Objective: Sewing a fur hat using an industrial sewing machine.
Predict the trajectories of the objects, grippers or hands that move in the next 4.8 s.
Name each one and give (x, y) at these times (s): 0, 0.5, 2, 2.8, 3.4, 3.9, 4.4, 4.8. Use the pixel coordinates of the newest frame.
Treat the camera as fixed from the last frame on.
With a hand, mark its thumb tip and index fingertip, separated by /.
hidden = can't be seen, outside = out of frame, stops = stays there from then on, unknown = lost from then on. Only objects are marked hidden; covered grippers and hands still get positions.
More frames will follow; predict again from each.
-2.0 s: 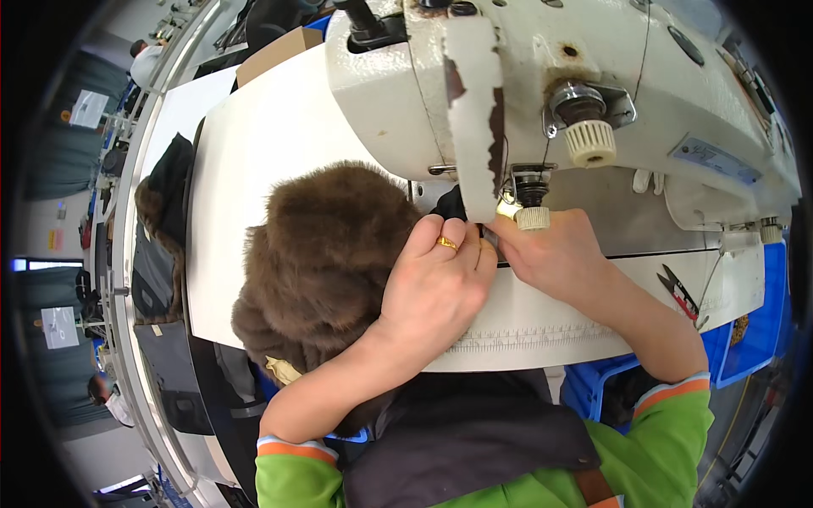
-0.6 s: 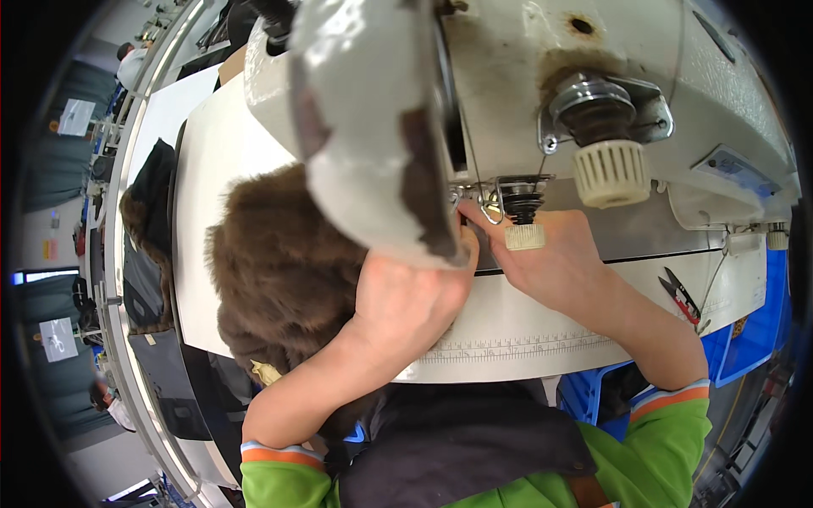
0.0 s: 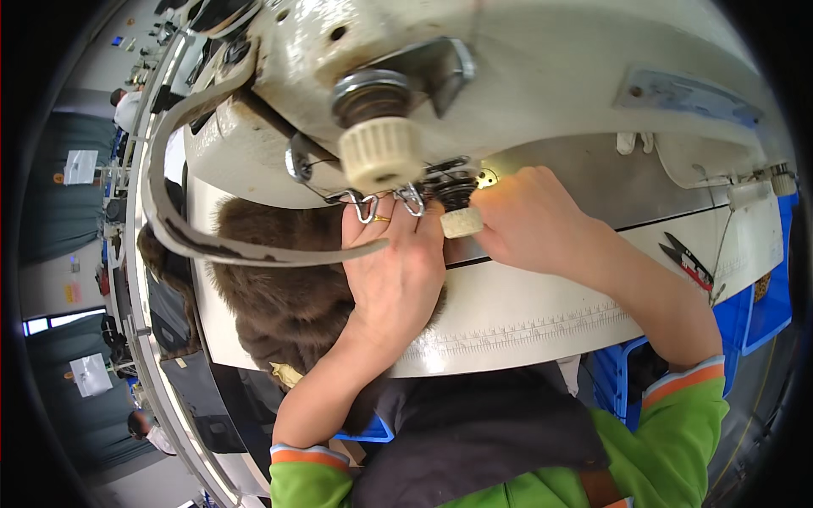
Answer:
brown fur hat with black lining: (305, 295) (399, 306) (295, 305) (300, 307) (304, 305) (305, 304) (306, 303) (293, 300)
left hand: (432, 233)/(430, 215) (393, 241)/(391, 226) (413, 237)/(413, 226) (421, 240)/(428, 227) (427, 233)/(431, 222) (428, 232)/(434, 221) (419, 233)/(423, 222) (410, 223)/(409, 224)
right hand: (475, 218)/(455, 197) (474, 233)/(441, 208) (472, 232)/(463, 215) (481, 250)/(478, 238) (487, 248)/(467, 232) (481, 248)/(469, 231) (483, 251)/(460, 229) (483, 245)/(459, 222)

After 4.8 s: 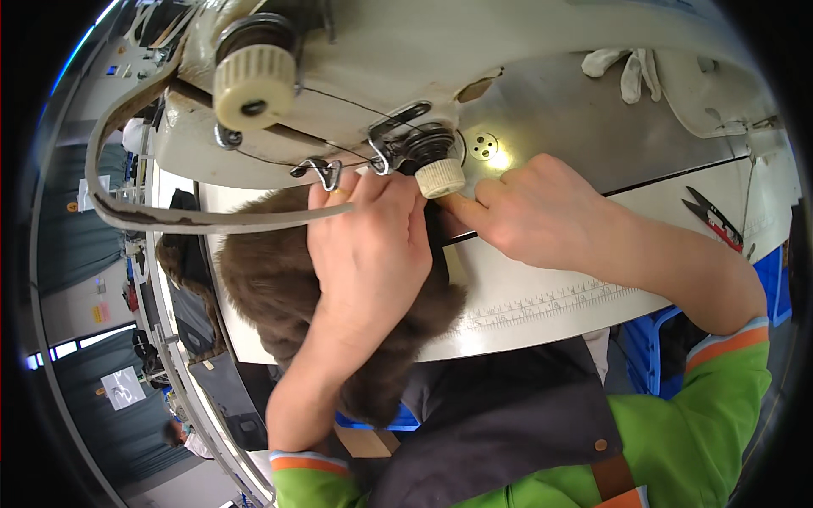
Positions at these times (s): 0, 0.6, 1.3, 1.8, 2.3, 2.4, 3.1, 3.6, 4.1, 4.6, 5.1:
brown fur hat with black lining: (299, 290) (312, 292) (314, 305) (313, 292) (313, 300) (308, 296) (299, 294) (373, 312) (379, 309) stops
left hand: (411, 200)/(410, 200) (428, 215)/(431, 201) (414, 197)/(424, 185) (403, 204)/(406, 214) (399, 185)/(399, 176) (401, 179)/(393, 181) (394, 182)/(379, 185) (394, 188)/(389, 171) (409, 184)/(389, 182) (400, 191)/(394, 181) (414, 186)/(393, 195)
right hand: (493, 217)/(464, 195) (495, 224)/(478, 202) (494, 207)/(479, 184) (482, 209)/(485, 200) (482, 210)/(459, 188) (480, 206)/(453, 185) (482, 204)/(469, 188) (481, 206)/(463, 187) (475, 202)/(452, 179) (477, 202)/(462, 185) (485, 207)/(451, 181)

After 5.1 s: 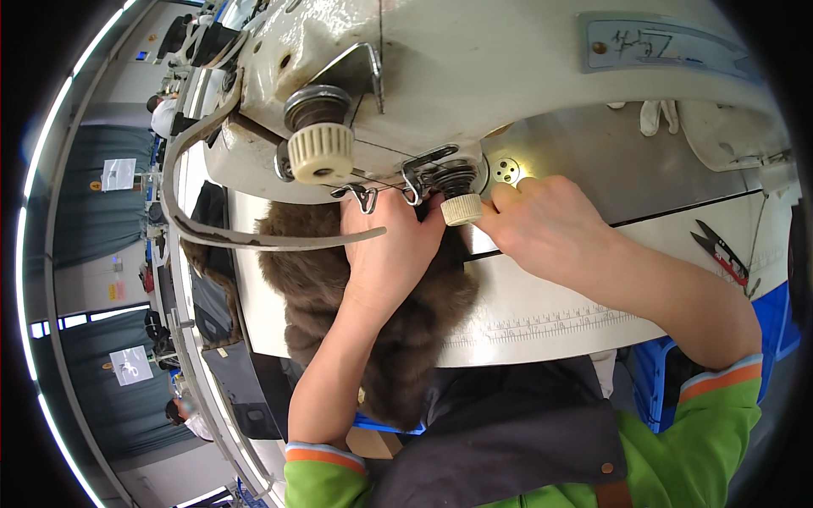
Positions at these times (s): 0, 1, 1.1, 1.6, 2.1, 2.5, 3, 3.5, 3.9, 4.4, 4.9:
brown fur hat with black lining: (400, 317) (337, 305) (337, 303) (346, 312) (341, 303) (377, 316) (372, 309) (378, 306) (380, 306) stops
left hand: (440, 200)/(419, 207) (438, 222)/(449, 227) (443, 224)/(455, 229) (448, 224)/(452, 217) (432, 221)/(424, 219) (404, 206)/(400, 203) (423, 195)/(412, 178) (431, 197)/(414, 179) (432, 195)/(420, 179) (438, 186)/(428, 175) (433, 198)/(431, 182)
right hand: (505, 225)/(475, 198) (511, 223)/(483, 197) (513, 222)/(488, 194) (519, 228)/(494, 195) (508, 226)/(483, 197) (493, 217)/(464, 189) stops

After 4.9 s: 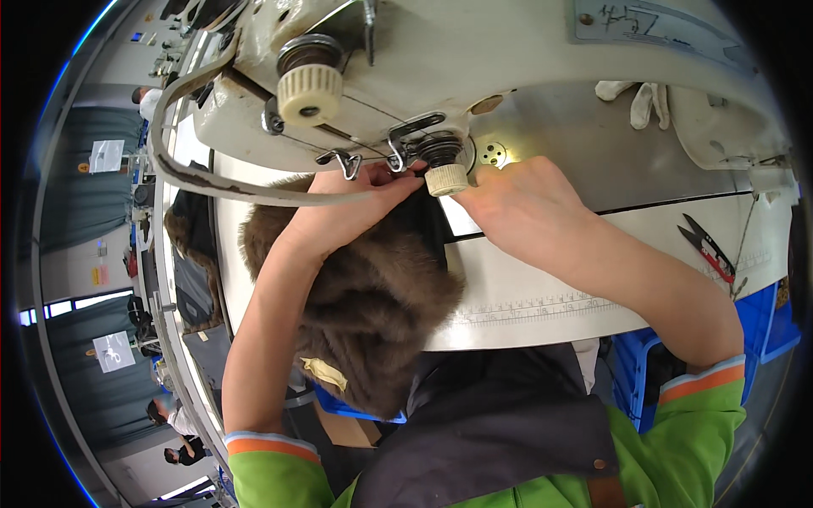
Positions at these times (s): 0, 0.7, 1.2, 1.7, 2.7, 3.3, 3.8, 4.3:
brown fur hat with black lining: (366, 290) (318, 286) (330, 294) (329, 270) (457, 303) (339, 265) (338, 264) (324, 259)
left hand: (419, 179)/(417, 164) (421, 206)/(429, 197) (454, 221)/(458, 213) (448, 223)/(453, 205) (454, 226)/(460, 216) (444, 219)/(458, 200) (446, 220)/(455, 205) (395, 276)/(395, 270)
right hand: (489, 201)/(454, 171) (495, 218)/(485, 197) (507, 212)/(487, 182) (487, 220)/(480, 189) (508, 209)/(506, 198) (511, 208)/(483, 170) (503, 205)/(481, 165) (500, 208)/(482, 195)

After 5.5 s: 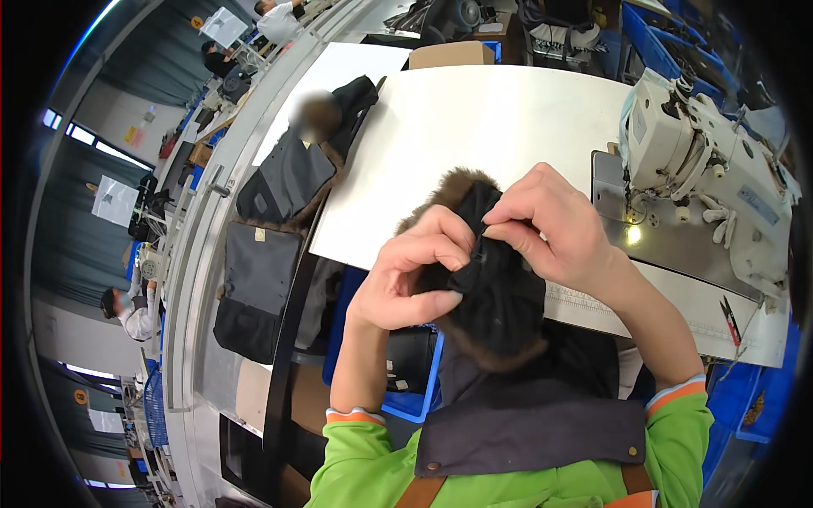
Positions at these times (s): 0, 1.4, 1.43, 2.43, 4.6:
brown fur hat with black lining: (485, 273) (548, 263) (548, 263) (574, 289) hidden
left hand: (455, 306)/(462, 275) (556, 249)/(562, 231) (556, 249)/(564, 231) (566, 254)/(576, 247) (488, 393)/(591, 475)
right hand: (496, 226)/(504, 214) (609, 261)/(614, 235) (609, 258)/(614, 234) (637, 271)/(638, 247) (631, 381)/(630, 355)

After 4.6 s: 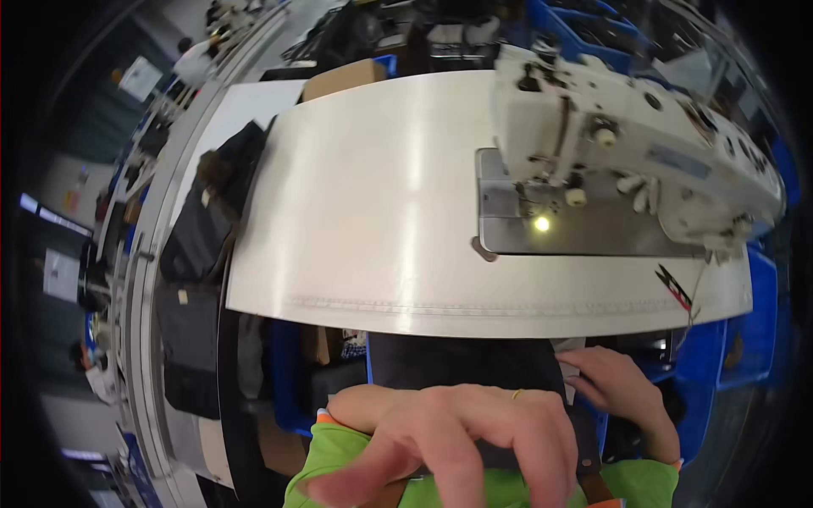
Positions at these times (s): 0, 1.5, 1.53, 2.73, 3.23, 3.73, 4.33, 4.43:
brown fur hat with black lining: (191, 349) (208, 319) (208, 317) (312, 247) (314, 244) (344, 292) (365, 288) (361, 289)
left hand: (329, 459)/outside (201, 380)/(202, 383) (199, 379)/(200, 383) (383, 323)/(378, 307) (376, 278)/(340, 222) (342, 285)/(347, 259) (397, 297)/(406, 263) (400, 301)/(411, 267)
right hand: (580, 379)/(571, 353) (499, 255)/(490, 257) (498, 255)/(488, 257) (453, 340)/(430, 303) (394, 285)/(387, 255) (428, 283)/(433, 274) (427, 286)/(426, 274) (438, 285)/(434, 279)

